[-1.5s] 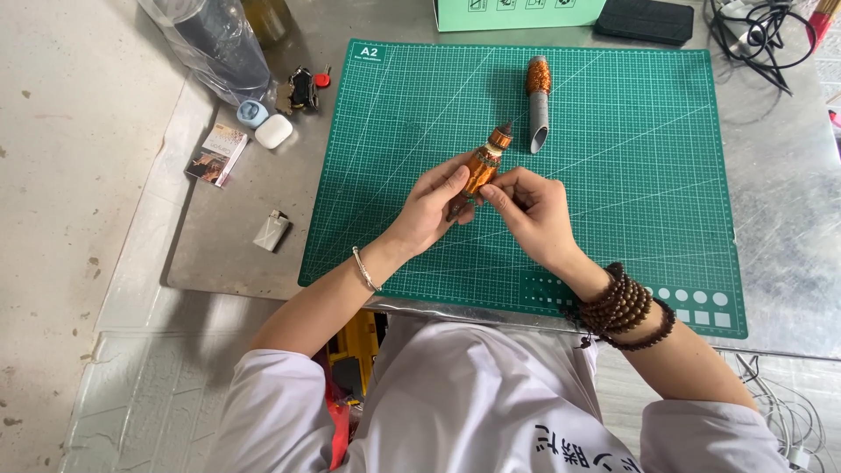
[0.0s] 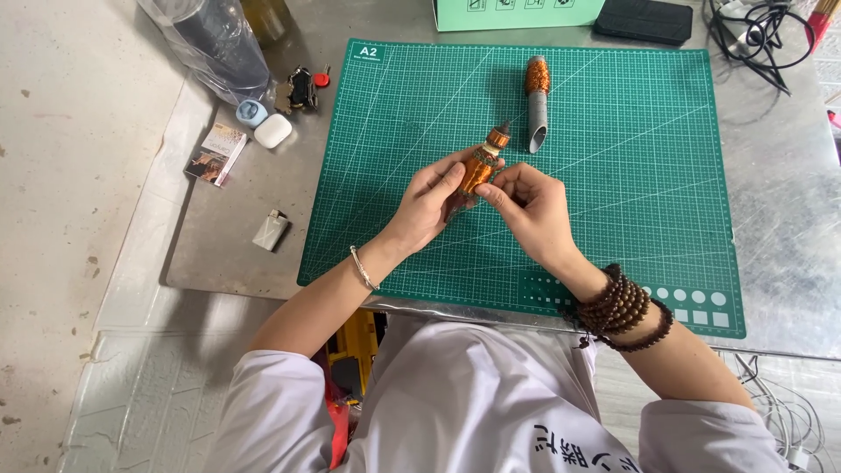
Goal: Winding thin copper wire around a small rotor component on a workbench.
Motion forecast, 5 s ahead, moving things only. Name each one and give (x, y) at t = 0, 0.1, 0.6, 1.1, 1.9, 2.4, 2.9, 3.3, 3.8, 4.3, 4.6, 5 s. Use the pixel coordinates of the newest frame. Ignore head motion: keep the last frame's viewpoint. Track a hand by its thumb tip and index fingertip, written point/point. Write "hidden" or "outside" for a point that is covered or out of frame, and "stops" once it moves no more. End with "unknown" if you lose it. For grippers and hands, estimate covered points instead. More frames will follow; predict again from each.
left hand: (467, 166)/(488, 145) (464, 167)/(486, 148) (460, 166)/(484, 141) (443, 159)/(450, 115) (446, 177)/(477, 134) (481, 182)/(498, 159) (473, 177)/(494, 160) (471, 174)/(489, 158) (477, 179)/(486, 156) (471, 179)/(487, 155) (472, 178)/(488, 154) (469, 172)/(485, 148)
right hand: (481, 187)/(491, 190) (479, 187)/(488, 187) (473, 185)/(469, 187) (494, 180)/(487, 198) (498, 178)/(493, 196) (487, 185)/(483, 191) (483, 187)/(484, 185) (486, 183)/(495, 184) (485, 184)/(492, 194) stops

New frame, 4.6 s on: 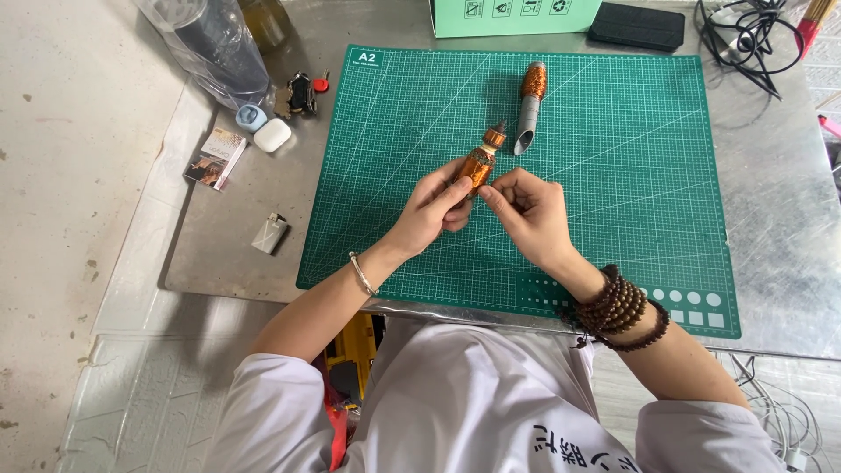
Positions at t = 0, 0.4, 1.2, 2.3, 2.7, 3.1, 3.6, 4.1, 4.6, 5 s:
left hand: (469, 181)/(485, 158) (466, 175)/(481, 152) (454, 170)/(480, 158) (462, 174)/(473, 151) (461, 169)/(477, 154) (473, 180)/(480, 155) stops

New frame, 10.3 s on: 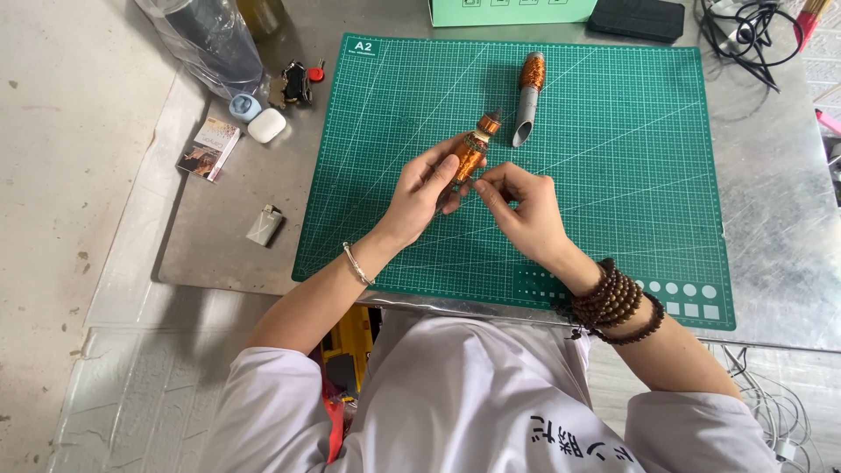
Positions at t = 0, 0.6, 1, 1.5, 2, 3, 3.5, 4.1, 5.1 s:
copper-wound motor rotor: (468, 156) (463, 152) (464, 154) (454, 147) (450, 146) (446, 143) (456, 151) (452, 154) (414, 136)
left hand: (457, 158)/(474, 134) (450, 153)/(468, 131) (452, 153)/(471, 133) (442, 147)/(463, 127) (438, 146)/(457, 122) (432, 143)/(454, 124) (443, 151)/(465, 131) (437, 152)/(463, 129) (395, 136)/(426, 110)
right hand: (480, 182)/(477, 190) (490, 184)/(491, 185) (501, 183)/(499, 186) (510, 177)/(508, 177) (515, 169)/(514, 169) (512, 190)/(511, 186) (522, 174)/(519, 177) (535, 157)/(531, 160) (573, 131)/(568, 137)

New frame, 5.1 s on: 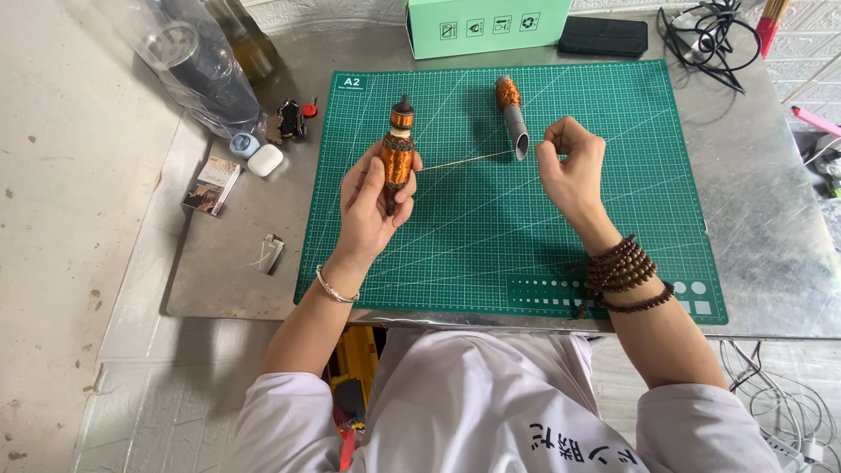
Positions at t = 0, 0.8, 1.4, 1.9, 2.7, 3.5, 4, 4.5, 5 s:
copper-wound motor rotor: (397, 159) (371, 148) (431, 171) (431, 169) (427, 169) (448, 177) stops
left hand: (378, 160)/(406, 135) (349, 150)/(379, 127) (414, 179)/(430, 149) (416, 178)/(429, 148) (416, 178)/(426, 146) (443, 188)/(451, 155) (438, 179)/(452, 152) (445, 191)/(455, 159) (445, 190)/(457, 159)
right hand: (549, 144)/(544, 150) (549, 143)/(545, 147) (453, 209)/(448, 164) (452, 204)/(450, 199) (467, 200)/(459, 184) (463, 192)/(466, 177) (459, 198)/(460, 202) stops

